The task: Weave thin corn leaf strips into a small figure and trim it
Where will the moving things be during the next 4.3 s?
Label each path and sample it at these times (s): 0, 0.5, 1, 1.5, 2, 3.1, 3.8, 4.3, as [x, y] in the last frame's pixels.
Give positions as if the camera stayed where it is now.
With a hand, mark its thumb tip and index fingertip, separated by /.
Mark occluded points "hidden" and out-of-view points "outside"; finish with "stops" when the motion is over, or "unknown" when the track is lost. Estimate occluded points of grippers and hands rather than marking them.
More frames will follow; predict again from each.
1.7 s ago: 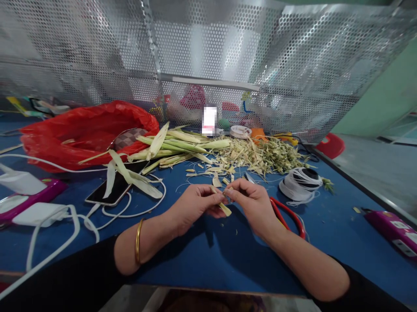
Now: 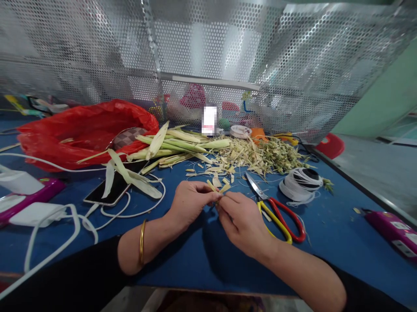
small woven corn leaf figure: [218, 190] [219, 194] [221, 195] [224, 201] [225, 201] [223, 191] [222, 187] [221, 188]
left hand: [223, 195]/[219, 199] [227, 198]/[219, 202] [232, 201]/[224, 199] [232, 208]/[226, 206] [231, 206]/[229, 201] [227, 193]/[225, 191] [226, 187]/[224, 184] [231, 194]/[225, 189]
right hand: [221, 206]/[220, 218] [225, 188]/[228, 190] [226, 191]/[231, 199] [225, 190]/[224, 192] [226, 190]/[231, 199] [241, 177]/[237, 176] [214, 199]/[215, 200] [217, 199]/[218, 205]

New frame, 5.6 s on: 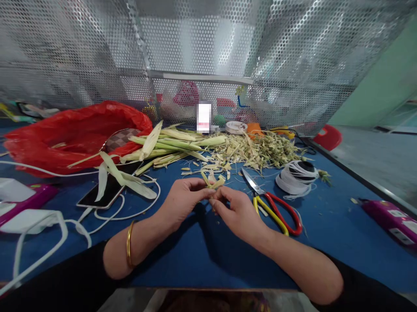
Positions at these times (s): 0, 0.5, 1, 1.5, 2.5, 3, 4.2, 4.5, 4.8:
small woven corn leaf figure: [212, 184] [208, 183] [212, 192] [212, 193] [212, 191] [213, 193] [211, 185] stops
left hand: [220, 192]/[216, 192] [214, 184]/[214, 182] [218, 191]/[210, 191] [217, 191]/[208, 191] [219, 189]/[210, 191] [218, 193]/[213, 192] [213, 179]/[215, 183] [216, 187]/[218, 183] [218, 191]/[215, 182]
right hand: [213, 200]/[218, 209] [224, 182]/[226, 186] [215, 195]/[216, 199] [215, 195]/[218, 202] [214, 198]/[215, 202] [216, 198]/[215, 199] [221, 186]/[217, 188] [224, 186]/[215, 188] [223, 186]/[217, 181]

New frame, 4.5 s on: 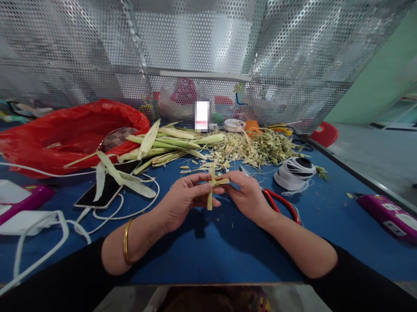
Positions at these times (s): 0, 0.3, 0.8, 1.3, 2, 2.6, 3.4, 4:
small woven corn leaf figure: [212, 184] [211, 185] [209, 187] [213, 188] [218, 194] [216, 188] [216, 193] [217, 197]
left hand: [216, 184]/[218, 180] [217, 189]/[215, 180] [216, 186]/[210, 180] [218, 189]/[216, 183] [223, 200]/[225, 197] [218, 188]/[219, 185] [217, 193]/[220, 194] [216, 194]/[221, 194]
right hand: [223, 183]/[215, 185] [222, 184]/[216, 179] [219, 188]/[221, 195] [220, 183]/[220, 184] [221, 182]/[222, 189] [223, 181]/[224, 187] [219, 183]/[220, 190] [218, 183]/[220, 196]

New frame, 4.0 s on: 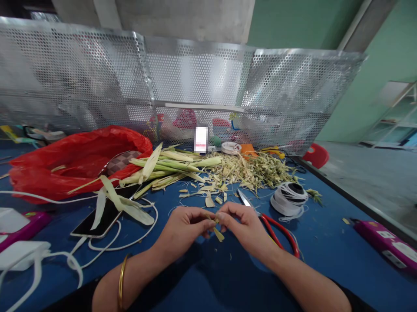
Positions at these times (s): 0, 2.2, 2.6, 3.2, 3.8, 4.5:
broad pale corn leaf: [135, 211] [135, 211] [135, 211] [135, 211] [135, 211] [153, 191]
narrow pale corn leaf: [100, 207] [100, 207] [100, 207] [100, 207] [100, 207] [105, 176]
right hand: [218, 212]/[220, 225] [211, 189]/[211, 191] [225, 173]/[226, 177] [111, 203]/[107, 200] [153, 183]/[151, 186] [155, 185]/[156, 191]

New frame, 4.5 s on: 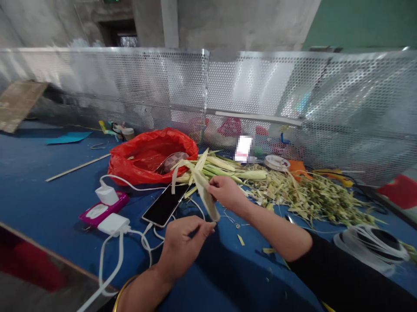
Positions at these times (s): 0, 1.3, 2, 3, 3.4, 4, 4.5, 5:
scissors with red and yellow handles: [334, 267] [334, 267] [334, 267] [334, 267] [321, 253] [334, 236] [316, 223] [310, 219]
broad pale corn leaf: [205, 193] [245, 212] [245, 194] [271, 193] [267, 191] [264, 185] [272, 190] [265, 189]
narrow pale corn leaf: [176, 174] [222, 187] stops
left hand: [212, 222]/[212, 235] [260, 208]/[254, 210] [246, 186]/[241, 189] [270, 199]/[265, 205] [280, 194]/[273, 195] [272, 188]/[268, 194] [277, 195]/[272, 199] [276, 190]/[270, 191]
right hand: [208, 188]/[209, 195] [303, 186]/[309, 190] [261, 212]/[263, 225] [307, 224]/[307, 220] [338, 280]/[322, 241] [311, 238]/[305, 219] [295, 221]/[295, 217] [302, 217]/[301, 211]

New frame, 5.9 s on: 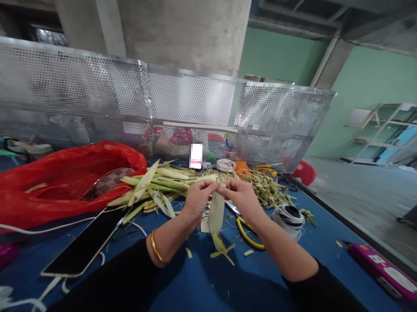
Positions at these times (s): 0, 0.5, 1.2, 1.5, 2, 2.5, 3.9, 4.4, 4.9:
broad pale corn leaf: [216, 211] [219, 207] [216, 211] [218, 212] [219, 209] [216, 209] [210, 207] [207, 202] [238, 176]
left hand: [222, 183]/[219, 187] [222, 180]/[219, 186] [222, 182]/[218, 189] [223, 183]/[219, 191] [225, 182]/[222, 188] [223, 184]/[221, 193] [208, 175]/[208, 182] [205, 173]/[203, 182] [190, 167]/[190, 174]
right hand: [217, 188]/[222, 193] [221, 183]/[223, 186] [220, 184]/[222, 188] [223, 186]/[223, 191] [223, 183]/[223, 187] [222, 185]/[224, 190] [213, 194]/[217, 201] [208, 198]/[211, 202] [234, 177]/[232, 178]

